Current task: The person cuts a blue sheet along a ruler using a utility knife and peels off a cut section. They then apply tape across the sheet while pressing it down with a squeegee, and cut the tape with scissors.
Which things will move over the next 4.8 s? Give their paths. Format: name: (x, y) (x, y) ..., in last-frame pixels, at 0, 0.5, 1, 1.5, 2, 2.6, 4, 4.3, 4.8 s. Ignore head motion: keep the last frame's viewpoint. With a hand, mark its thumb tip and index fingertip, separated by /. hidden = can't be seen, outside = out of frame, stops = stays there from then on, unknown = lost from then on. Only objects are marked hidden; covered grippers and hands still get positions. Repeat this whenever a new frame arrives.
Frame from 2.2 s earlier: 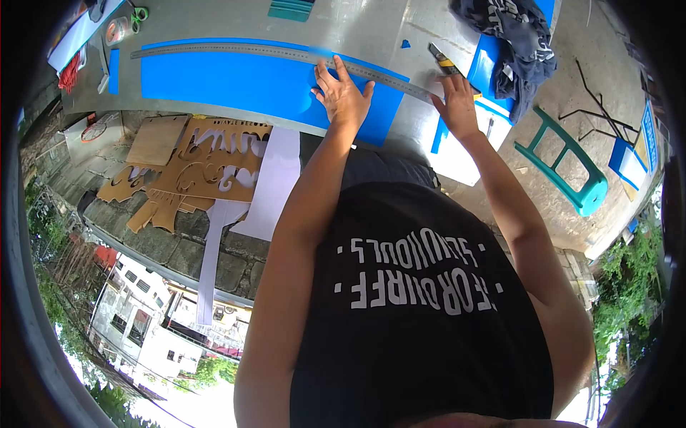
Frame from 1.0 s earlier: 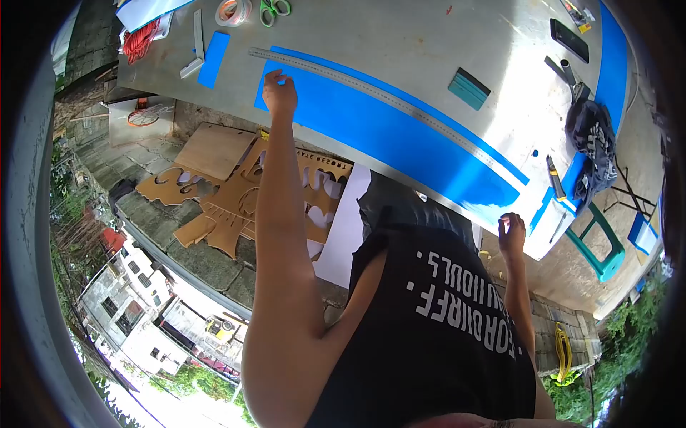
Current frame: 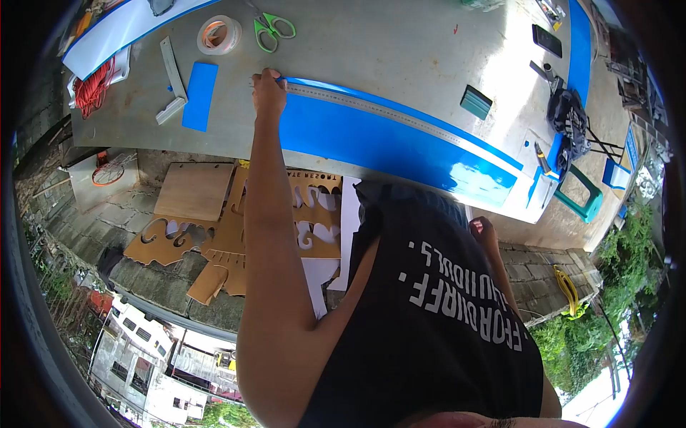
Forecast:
left hand: (283, 81)/(276, 76) (277, 80)/(272, 74) (281, 97)/(277, 83) (284, 96)/(277, 85) (283, 96)/(278, 85) (282, 95)/(277, 85) (537, 388)/(549, 369) (581, 338)/(580, 341) (609, 345)/(611, 330)
right hand: (471, 223)/(472, 223) (394, 122)/(391, 119) (293, 80)/(292, 70) (282, 79)/(283, 73) (280, 79)/(282, 76) (282, 72)/(283, 70) (500, 186)/(501, 181) (518, 178)/(520, 173) (517, 178)/(524, 169)

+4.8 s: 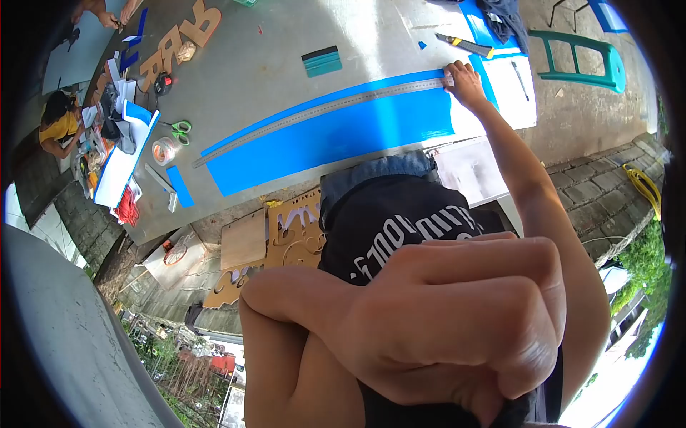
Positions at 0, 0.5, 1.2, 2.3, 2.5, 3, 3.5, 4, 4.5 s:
long steel ruler: (324, 108) (321, 114) (341, 84) (313, 48) (264, 62) stops
roll of clear tape: (165, 150) (165, 150) (165, 150) (165, 150) (165, 150) (165, 150) (165, 150) (165, 148) (185, 183)
left hand: outside/(525, 389) (366, 142)/(364, 145) (277, 114)/(269, 98) (270, 76)/(253, 57) (288, 149)/(270, 132) (309, 220)/(307, 209) (183, 184)/(172, 178) (173, 157)/(166, 151) (184, 191)/(189, 185)
right hand: (449, 88)/(447, 72) (447, 86)/(444, 73) (444, 32)/(441, 27) (435, 20)/(434, 9) (433, 60)/(428, 50) (416, 110)/(410, 102) (365, 178)/(362, 172) (352, 233)/(355, 231) (338, 212)/(340, 208)

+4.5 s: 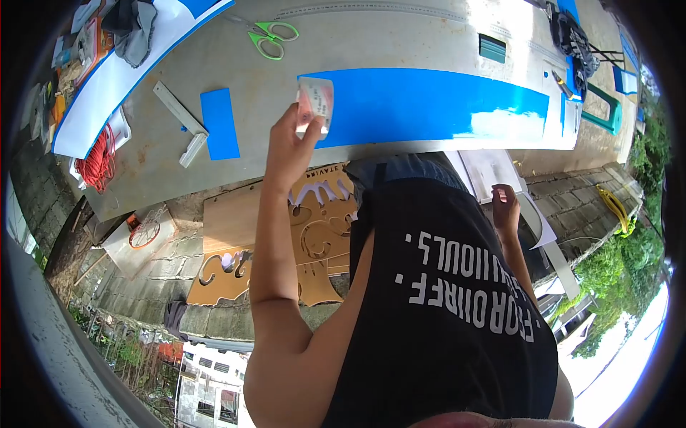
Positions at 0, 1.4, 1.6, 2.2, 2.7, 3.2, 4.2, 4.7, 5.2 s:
roll of clear tape: (314, 105) (513, 177) (505, 168) (511, 167) (501, 170) (512, 142) (500, 145) (506, 143) (497, 142)
left hand: (320, 118)/(318, 112) (507, 190)/(509, 171) (513, 181)/(513, 163) (523, 181)/(527, 167) (508, 180)/(513, 167) (500, 169)/(508, 136) (501, 182)/(511, 158) (510, 179)/(517, 157) (502, 179)/(510, 154)
right hand: (496, 191)/(495, 187) (477, 170)/(467, 161) (502, 163)/(514, 145) (500, 162)/(498, 147) (502, 162)/(500, 148) (519, 177)/(534, 156) (515, 170)/(523, 164) (517, 168)/(527, 159) (517, 161)/(520, 160)

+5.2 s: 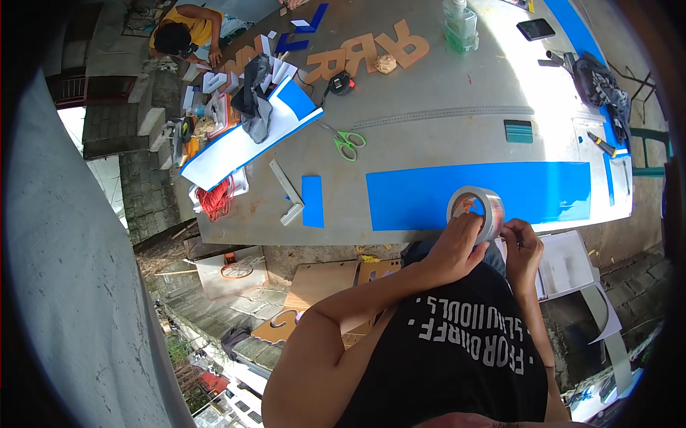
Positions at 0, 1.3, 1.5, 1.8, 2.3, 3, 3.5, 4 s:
roll of clear tape: (476, 214) (477, 217) (477, 217) (480, 212) (484, 201) (462, 211) (458, 212) (458, 221)
left hand: (484, 245)/(483, 221) (483, 249)/(484, 226) (485, 249)/(485, 226) (484, 243)/(481, 221) (489, 233)/(487, 208) (474, 235)/(466, 207) (470, 235)/(462, 211) (468, 238)/(463, 211)
right hand: (504, 229)/(507, 227) (507, 235)/(510, 230) (505, 234)/(511, 229) (502, 231)/(510, 225) (505, 228)/(512, 216) (491, 227)/(496, 222) (483, 223)/(486, 218) (482, 225)/(485, 222)

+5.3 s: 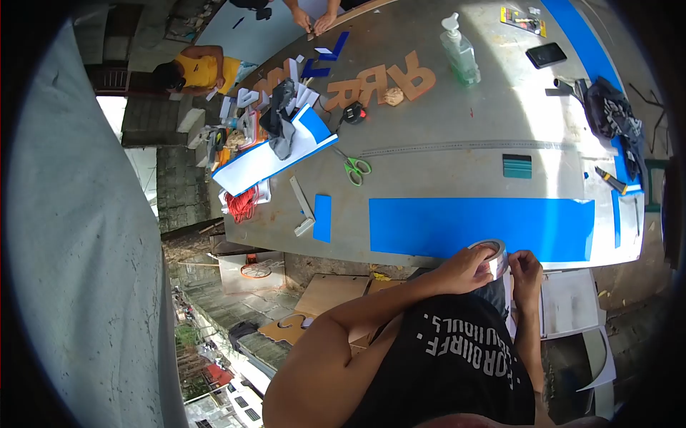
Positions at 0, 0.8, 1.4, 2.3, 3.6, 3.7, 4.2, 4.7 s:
roll of clear tape: (488, 260) (540, 251) (539, 243) (509, 251) (557, 237) (552, 235) (560, 223) (552, 225)
left hand: (489, 273)/(493, 250) (554, 251)/(551, 234) (547, 244)/(548, 233) (507, 260)/(509, 245) (574, 230)/(569, 219) (568, 228)/(563, 218) (573, 215)/(569, 207) (567, 220)/(565, 208)
right hand: (512, 256)/(512, 258) (574, 249)/(571, 250) (579, 246)/(574, 252) (545, 264)/(544, 266) (593, 231)/(592, 232) (590, 229)/(588, 230) (598, 215)/(598, 215) (591, 220)/(591, 222)

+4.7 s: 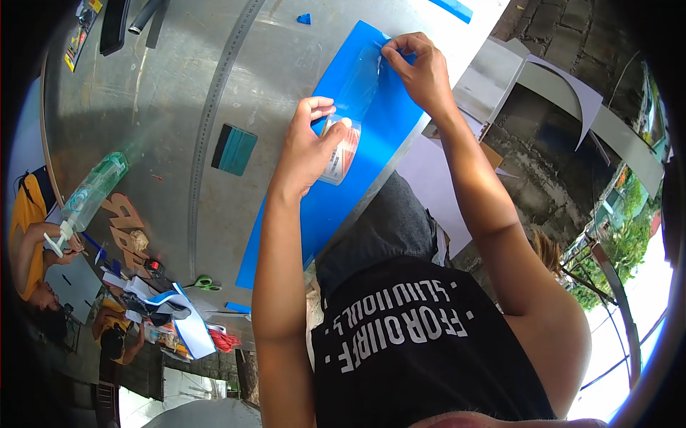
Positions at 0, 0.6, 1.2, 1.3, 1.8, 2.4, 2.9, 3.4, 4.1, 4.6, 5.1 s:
left hand: (345, 120)/(328, 101) (345, 104)/(327, 95) stops
right hand: (384, 52)/(389, 50) (384, 44)/(389, 42) (385, 44)/(390, 42) (386, 44)/(390, 42) (384, 44)/(389, 42) (385, 44)/(389, 42) (384, 45)/(389, 41) (382, 44)/(391, 40) (382, 37)/(404, 34) (373, 40)/(394, 27) (382, 48)/(404, 35)

